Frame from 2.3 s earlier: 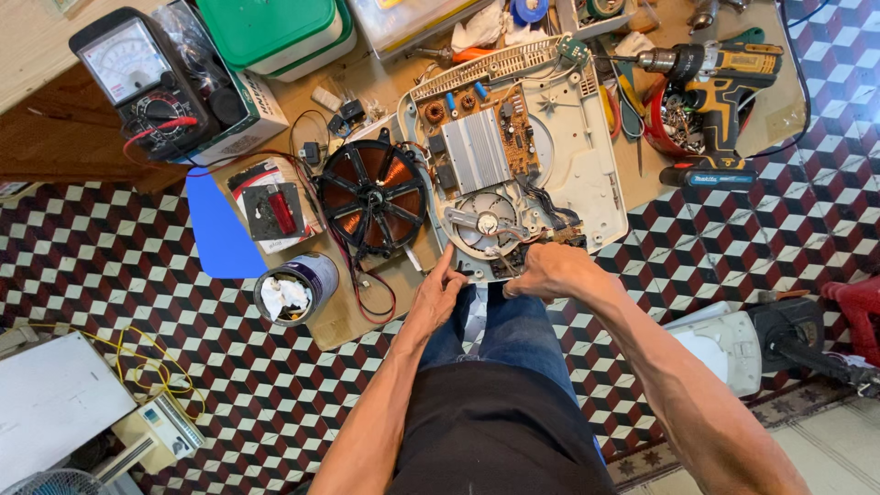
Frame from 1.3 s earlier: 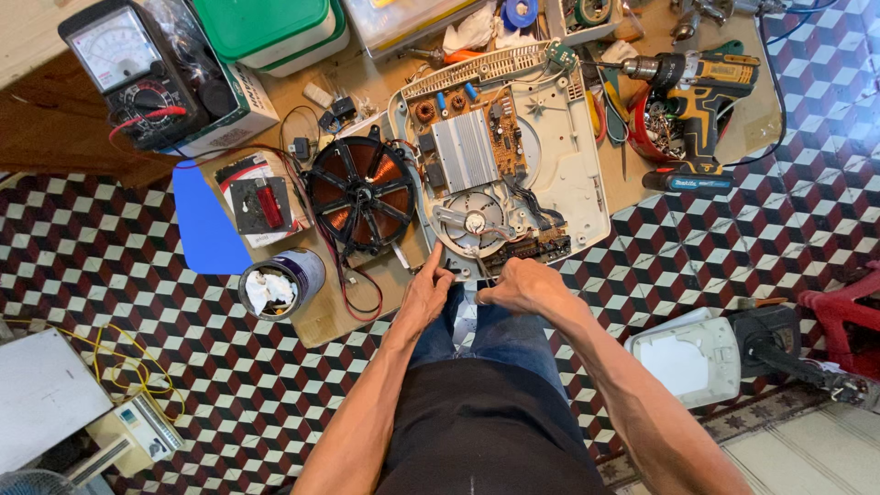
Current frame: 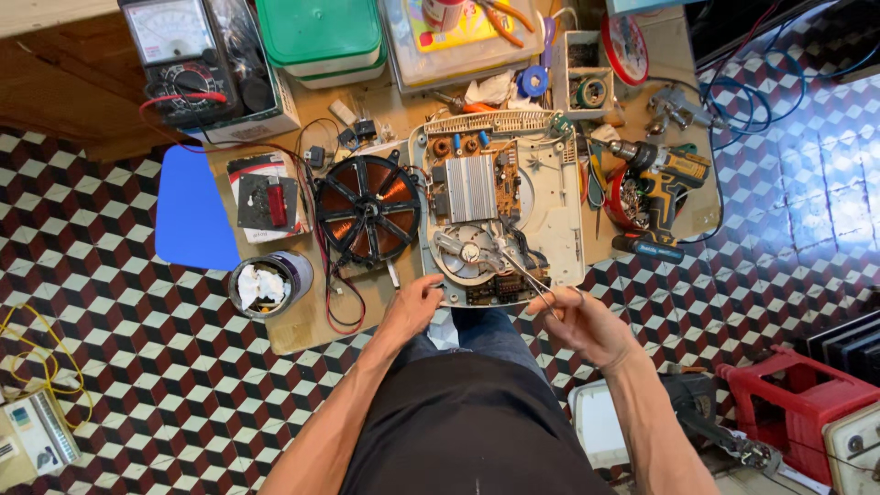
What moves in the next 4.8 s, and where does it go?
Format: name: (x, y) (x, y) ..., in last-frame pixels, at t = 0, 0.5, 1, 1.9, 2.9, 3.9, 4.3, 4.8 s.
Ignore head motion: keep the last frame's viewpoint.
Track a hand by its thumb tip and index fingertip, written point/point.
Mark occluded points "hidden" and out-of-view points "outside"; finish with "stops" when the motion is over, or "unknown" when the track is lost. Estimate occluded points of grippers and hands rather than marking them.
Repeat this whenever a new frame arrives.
metal forceps: (525, 274) (560, 275) (626, 197) (634, 193) (636, 173) (568, 82) (534, 111) (601, 153)
white tissue: (491, 91) (491, 91) (491, 91) (491, 91) (491, 91) (491, 91) (491, 91) (513, 98)
soiled crumpled tissue wad: (499, 243) (533, 233) (614, 139) hidden hidden (505, 49) (515, 52) (515, 52)
left hand: (439, 287)/(439, 270) (512, 232)/(534, 219) (573, 187)/(598, 152) (512, 107)/(502, 107) (500, 92)/(486, 80) (482, 85)/(479, 85) (490, 75)/(480, 77) (518, 101)/(503, 99)
right hand: (557, 287)/(529, 311) (602, 288)/(574, 314) (676, 186)/(623, 230) (658, 210)/(625, 204) (649, 188)/(629, 203) (579, 107)/(571, 116) (546, 129)/(542, 137) (602, 163)/(596, 182)

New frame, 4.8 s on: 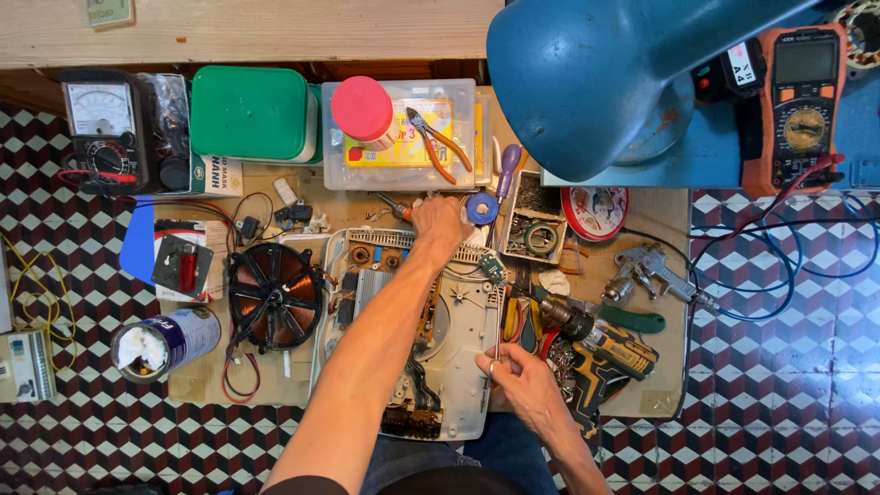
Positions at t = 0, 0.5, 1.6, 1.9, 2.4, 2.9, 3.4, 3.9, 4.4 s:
metal forceps: (496, 338) (500, 326) (416, 387) (419, 436) (399, 466) (377, 483) (405, 491) outside outside
white tissue: (465, 220) (419, 224) (358, 394) (318, 403) (300, 468) (299, 490) hidden hidden hidden
small torn piece of white tissue: hidden hidden hidden hidden (360, 472) outside outside outside outside
left hand: (467, 226)/(452, 219) (407, 219)/(413, 217) (365, 391)/(383, 377) (327, 409)/(346, 383) (321, 474)/(343, 456) outside/(358, 463) (374, 480)/(379, 475) (336, 441)/(364, 445) outside/(361, 487)
right hand: (481, 358)/(485, 364) (490, 344)/(486, 346) (384, 431)/(405, 399) (386, 484)/(401, 414) outside/(383, 438) outside/(358, 490) outside outside outside/(390, 484)

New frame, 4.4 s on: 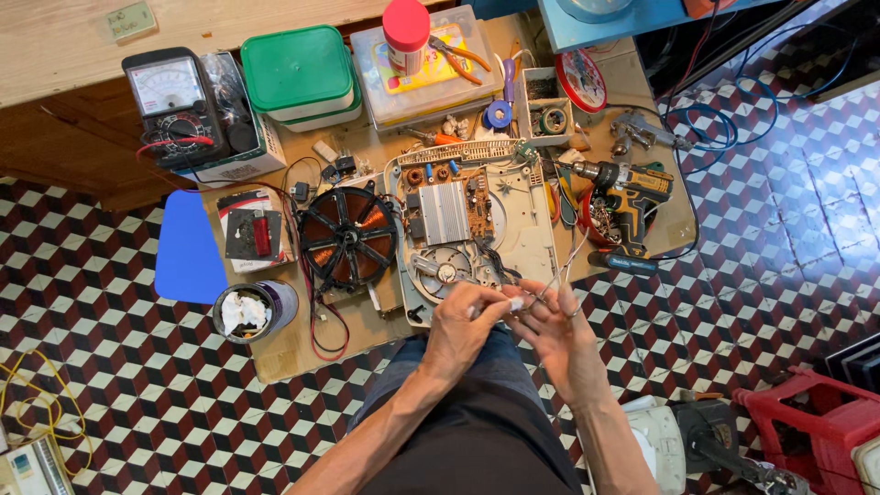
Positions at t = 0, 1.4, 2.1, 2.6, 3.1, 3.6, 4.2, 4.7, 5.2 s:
metal forceps: (565, 268) (504, 356) (423, 281) (419, 288) (409, 272) (402, 271) (409, 269) (411, 288) (410, 252)
white tissue: hidden (444, 325) (399, 326) (400, 321) hidden hidden (391, 329) (385, 329) (404, 346)
small torn piece of white tissue: (517, 304) (478, 310) (412, 256) hidden hidden hidden (402, 250) (409, 266) (409, 229)
left hand: (505, 305)/(499, 301) (475, 313)/(485, 310) (411, 316)/(407, 316) (410, 306)/(409, 304) (412, 309)/(419, 317) (408, 321)/(415, 322) (405, 324)/(408, 332) (405, 317)/(411, 315) (408, 322)/(410, 329)
right hand: (570, 290)/(522, 284) (504, 391)/(508, 390) (418, 304)/(445, 308) (410, 315)/(439, 321) (397, 293)/(421, 303) (398, 289)/(411, 309) (430, 265)/(398, 279) (431, 295)/(406, 309) (419, 263)/(401, 281)

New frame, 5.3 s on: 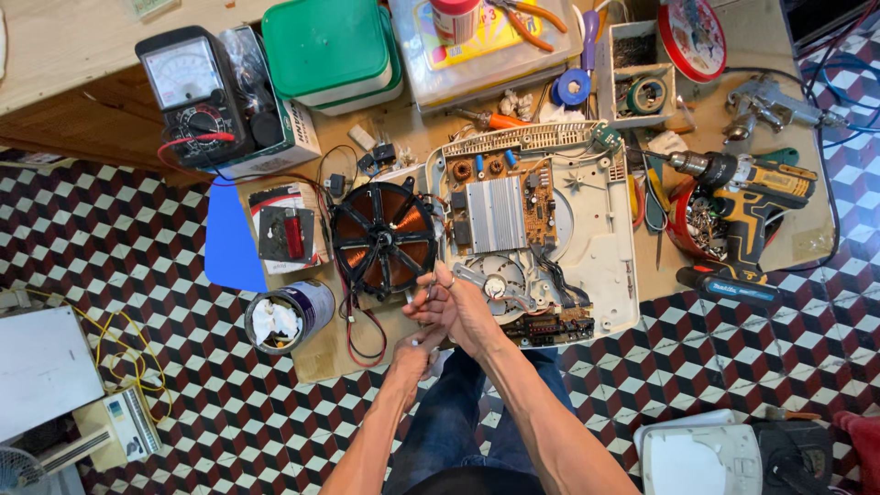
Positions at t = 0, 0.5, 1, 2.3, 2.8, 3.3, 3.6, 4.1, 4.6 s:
metal forceps: (441, 249) (447, 332) (476, 350) (490, 360) (506, 356) (488, 344) (487, 345) (488, 352) (484, 339)
white tissue: (432, 356) (431, 355) (430, 354) hidden (431, 320) (435, 319) (432, 315) (434, 308) (440, 324)
small torn piece of white tissue: (439, 220) (443, 298) (470, 324) (477, 326) (494, 314) (474, 311) (472, 306) (474, 306) (465, 304)
left hand: (442, 334)/(445, 339) (436, 327)/(445, 324) (438, 330)/(443, 324) (462, 333)/(456, 315) (454, 317)/(448, 311) (461, 310)/(470, 312) (464, 309)/(471, 311) (464, 302)/(472, 307) (456, 297)/(460, 304)
right hand: (446, 267)/(424, 282) (456, 341)/(438, 357) (467, 379)/(488, 370) (482, 391)/(485, 388) (517, 381)/(497, 386) (485, 386)/(499, 374) (480, 391)/(505, 377) (478, 401)/(496, 393) (481, 392)/(501, 369)

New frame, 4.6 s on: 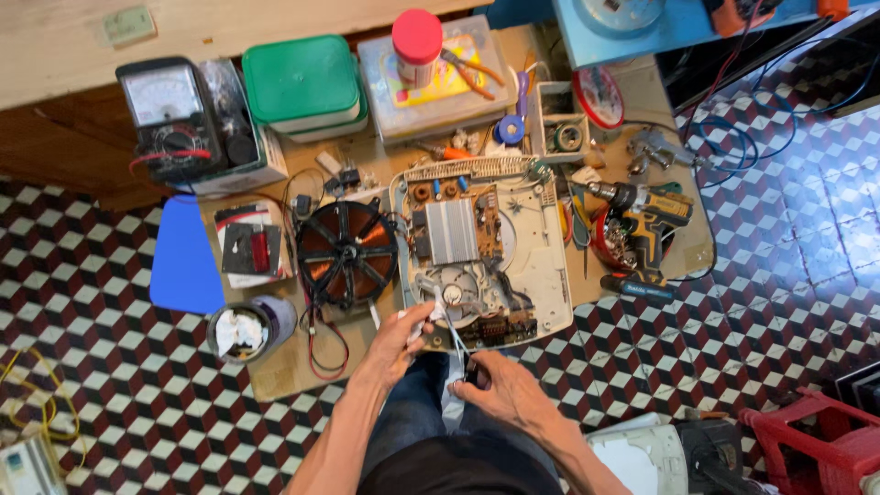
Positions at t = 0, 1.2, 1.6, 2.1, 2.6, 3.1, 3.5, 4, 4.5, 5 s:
metal forceps: (457, 340) (458, 341) (439, 330) (434, 343) (436, 349) (436, 341) (448, 363) (463, 371) (455, 372) (460, 360)
white tissue: (414, 331) (396, 324) (404, 359) (417, 361) (422, 366) stops
small torn piece of white tissue: (437, 309) (431, 320) (422, 310) (422, 337) (423, 337) (421, 332) (436, 339) (457, 347) stops
left hand: (428, 304)/(431, 313) (416, 315)/(423, 320) (395, 339)/(396, 320) (410, 346)/(417, 338) (421, 347)/(429, 339) (419, 351)/(427, 339) (417, 346)/(424, 342) (425, 353)/(433, 352) (422, 352)/(425, 355) (422, 352)/(426, 356)
right hand: (457, 388)/(473, 368) (475, 380)/(488, 359) (450, 374)/(451, 325) (450, 384)/(442, 341) (455, 385)/(448, 344) (450, 373)/(445, 331) (447, 387)/(454, 360) (455, 405)/(466, 358) (448, 401)/(454, 352) (451, 404)/(464, 361)

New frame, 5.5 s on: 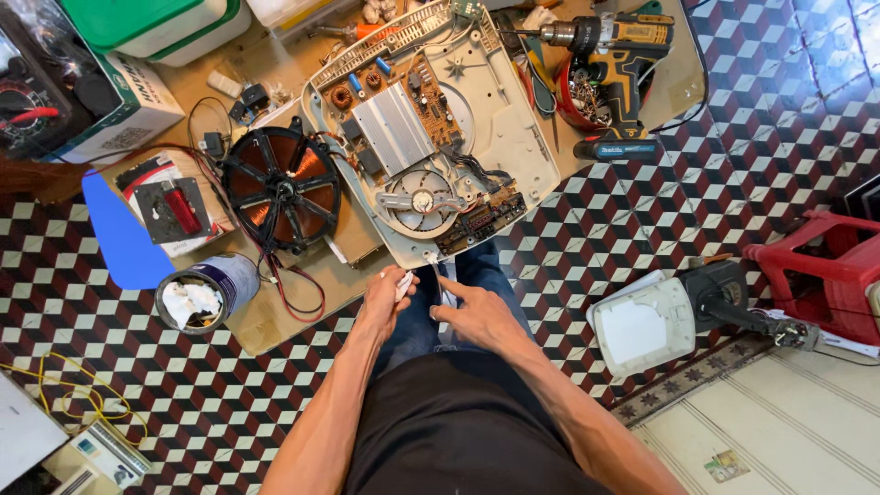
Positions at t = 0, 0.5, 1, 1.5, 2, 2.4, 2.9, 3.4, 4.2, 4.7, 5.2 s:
metal forceps: (440, 282) (561, 212) (547, 236) (540, 233) (566, 234) (568, 192) (564, 185) (578, 206) (556, 177) (537, 162) (529, 133)
white tissue: (404, 285) (405, 285) (405, 288) (398, 287) (427, 285) (511, 264) hidden hidden (546, 253) stops
small torn piece of white tissue: (432, 257) (559, 180) (542, 209) (531, 205) (547, 218) (547, 193) (535, 177) (551, 198) (527, 158) (509, 147) (503, 122)
left hand: (402, 271)/(407, 275) (402, 272)/(408, 276) (403, 273)/(411, 276) (395, 271)/(405, 274) (420, 269)/(423, 267) (496, 247)/(512, 249) (523, 216)/(521, 212) (529, 221)/(526, 228) (541, 219)/(539, 215) (540, 222)/(536, 224) (537, 218)/(532, 224)
right hand: (438, 314)/(441, 280) (553, 242)/(564, 209) (537, 263)/(545, 236) (543, 270)/(545, 226) (576, 257)/(557, 221) (607, 206)/(574, 187) (593, 208)/(567, 181) (606, 223)/(572, 197) (580, 204)/(561, 171) (556, 181)/(534, 156) (552, 156)/(535, 137)

